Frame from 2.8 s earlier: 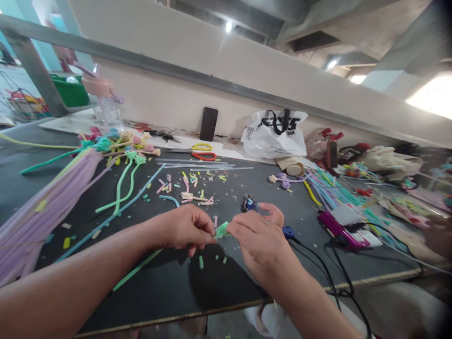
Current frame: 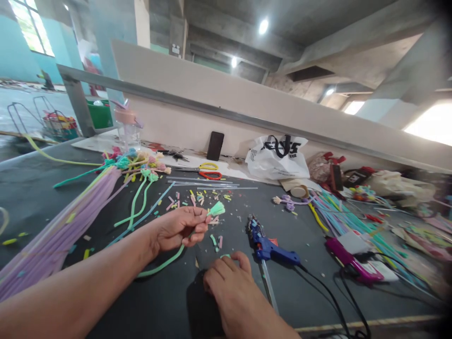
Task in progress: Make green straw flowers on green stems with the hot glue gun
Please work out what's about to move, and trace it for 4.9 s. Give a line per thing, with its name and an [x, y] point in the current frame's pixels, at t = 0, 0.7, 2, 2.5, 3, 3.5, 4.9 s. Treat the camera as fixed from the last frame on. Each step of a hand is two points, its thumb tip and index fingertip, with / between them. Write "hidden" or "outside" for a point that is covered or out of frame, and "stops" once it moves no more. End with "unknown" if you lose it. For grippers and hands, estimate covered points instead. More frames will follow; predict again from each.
green flower on a long green stem: [182, 247] [185, 246] [198, 254] [194, 250] [190, 246] stops
blue hot glue gun: [267, 247] [267, 247] [267, 247] [267, 247] [267, 247] [266, 246] [260, 255]
short green straw piece: hidden hidden hidden [225, 249] [230, 252] [221, 264] [221, 264]
left hand: [211, 220]/[207, 223] [217, 230]/[215, 236] [227, 237]/[225, 247] [225, 237]/[224, 245] [224, 232]/[217, 241] [222, 229]/[215, 238] [220, 222]/[216, 230]
right hand: [220, 297]/[211, 295] [245, 258]/[240, 262] [221, 252]/[219, 265] [227, 250]/[228, 259] [240, 252]/[234, 253] [283, 258]/[265, 235] [261, 263]/[260, 260]

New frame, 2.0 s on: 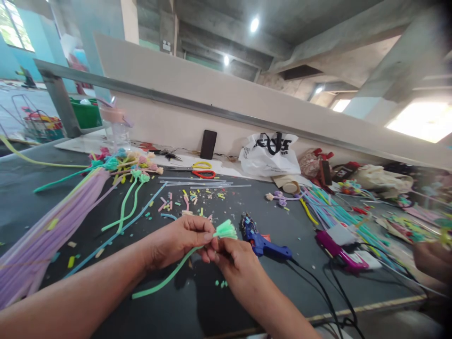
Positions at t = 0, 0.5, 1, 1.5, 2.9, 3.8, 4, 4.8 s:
green flower on a long green stem: [189, 254] [185, 251] [182, 247] [183, 246] [181, 245] [181, 245] [180, 246] [185, 242]
blue hot glue gun: [260, 243] [260, 243] [260, 243] [259, 242] [250, 252] [252, 252] [252, 252] [249, 255]
short green straw piece: hidden [217, 248] [222, 250] [213, 263] stops
left hand: [218, 236]/[217, 246] [216, 236]/[215, 244] [216, 231]/[209, 240] [214, 228]/[207, 237] [212, 221]/[208, 229] [213, 222]/[209, 230] [212, 222]/[208, 232] [210, 220]/[207, 228]
right hand: [214, 251]/[212, 264] [219, 249]/[220, 257] [233, 250]/[226, 251] [275, 253]/[258, 231] [253, 260]/[252, 256] [252, 258]/[254, 258] [251, 256]/[254, 258] [249, 260]/[251, 260]

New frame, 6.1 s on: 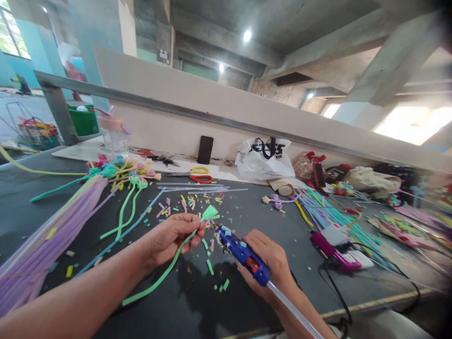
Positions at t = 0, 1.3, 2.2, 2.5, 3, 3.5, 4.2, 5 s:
green flower on a long green stem: [179, 251] [175, 255] outside outside outside outside outside outside
blue hot glue gun: [244, 254] [258, 251] stops
short green straw piece: [210, 267] [207, 263] outside [221, 318] hidden hidden hidden hidden
left hand: [202, 224]/[202, 232] [203, 227]/[199, 234] [225, 325]/[223, 332] [225, 327]/outside outside outside outside outside
right hand: [242, 260]/[245, 258] [213, 269]/[211, 268] [239, 329]/outside [219, 328]/[222, 338] [258, 324]/outside [250, 332]/outside outside [253, 326]/[239, 312]

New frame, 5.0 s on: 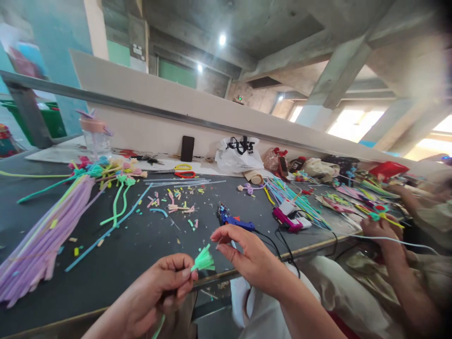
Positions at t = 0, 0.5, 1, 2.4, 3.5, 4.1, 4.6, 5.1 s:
green flower on a long green stem: [177, 292] [177, 294] [157, 292] [143, 275] [131, 279] stops
blue hot glue gun: [232, 221] [232, 221] [232, 221] [232, 221] [233, 221] [238, 241] [202, 251] [196, 246]
left hand: [195, 271]/[191, 279] [189, 272]/[187, 277] [179, 258]/[174, 264] [172, 232]/[165, 243] [155, 231]/[155, 238] stops
right hand: [221, 247]/[213, 242] [206, 277]/[197, 242] [198, 268]/[194, 260] [233, 231]/[228, 229] [251, 234]/[238, 218] [225, 251]/[218, 244] [190, 265]/[194, 258] [184, 258]/[190, 259]

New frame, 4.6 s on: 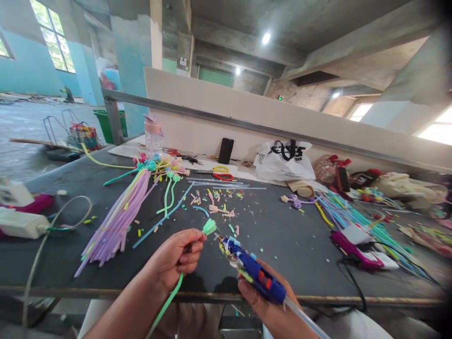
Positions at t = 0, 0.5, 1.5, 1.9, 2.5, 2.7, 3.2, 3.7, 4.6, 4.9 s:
green flower on a long green stem: [181, 278] [182, 277] [181, 276] [180, 277] [191, 286] [189, 286] [186, 288] [182, 288] [181, 288] [197, 273]
blue hot glue gun: [252, 268] [245, 260] [240, 259] [267, 236] [273, 232] stops
left hand: [201, 233]/[203, 240] [202, 234]/[204, 240] [201, 234]/[203, 240] [202, 235]/[204, 241] [221, 248]/[216, 259] [222, 250]/[216, 261] [219, 252]/[216, 262] [216, 255]/[213, 262] [218, 255]/[214, 264] [218, 260]/[215, 274]
right hand: [241, 281]/[242, 274] [234, 271]/[237, 273] [231, 272]/[235, 273] [271, 246]/[267, 240] [243, 260]/[240, 234] [231, 262]/[229, 237] [231, 253]/[236, 256] [230, 251]/[233, 255] [230, 270]/[219, 255] [252, 249]/[246, 245]

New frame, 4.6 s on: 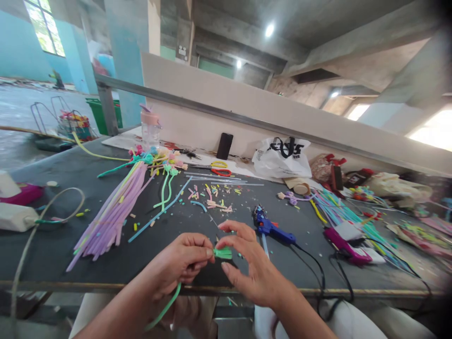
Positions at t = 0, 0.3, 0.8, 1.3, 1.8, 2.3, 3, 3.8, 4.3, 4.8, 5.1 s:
green flower on a long green stem: [180, 283] [195, 268] [217, 274] [215, 287] [213, 285] [214, 283] [214, 281] [206, 293] [202, 298] [195, 295] [204, 286]
left hand: [217, 250]/[213, 259] [218, 256]/[214, 269] [218, 277]/[229, 273] [229, 288]/[227, 280] [219, 284]/[225, 286] [216, 281]/[225, 287] [214, 280]/[228, 277] [223, 265]/[222, 271] [215, 262]/[224, 278] [215, 267]/[204, 285] [217, 258]/[211, 277]
right hand: [229, 265]/[219, 250] [252, 245]/[246, 241] [253, 273]/[245, 260] [241, 274]/[244, 273] [234, 276]/[241, 275] [233, 279]/[238, 274] [237, 273]/[235, 262] [233, 277]/[223, 259] [234, 275]/[231, 270] [241, 249]/[236, 228] [219, 264]/[212, 263]

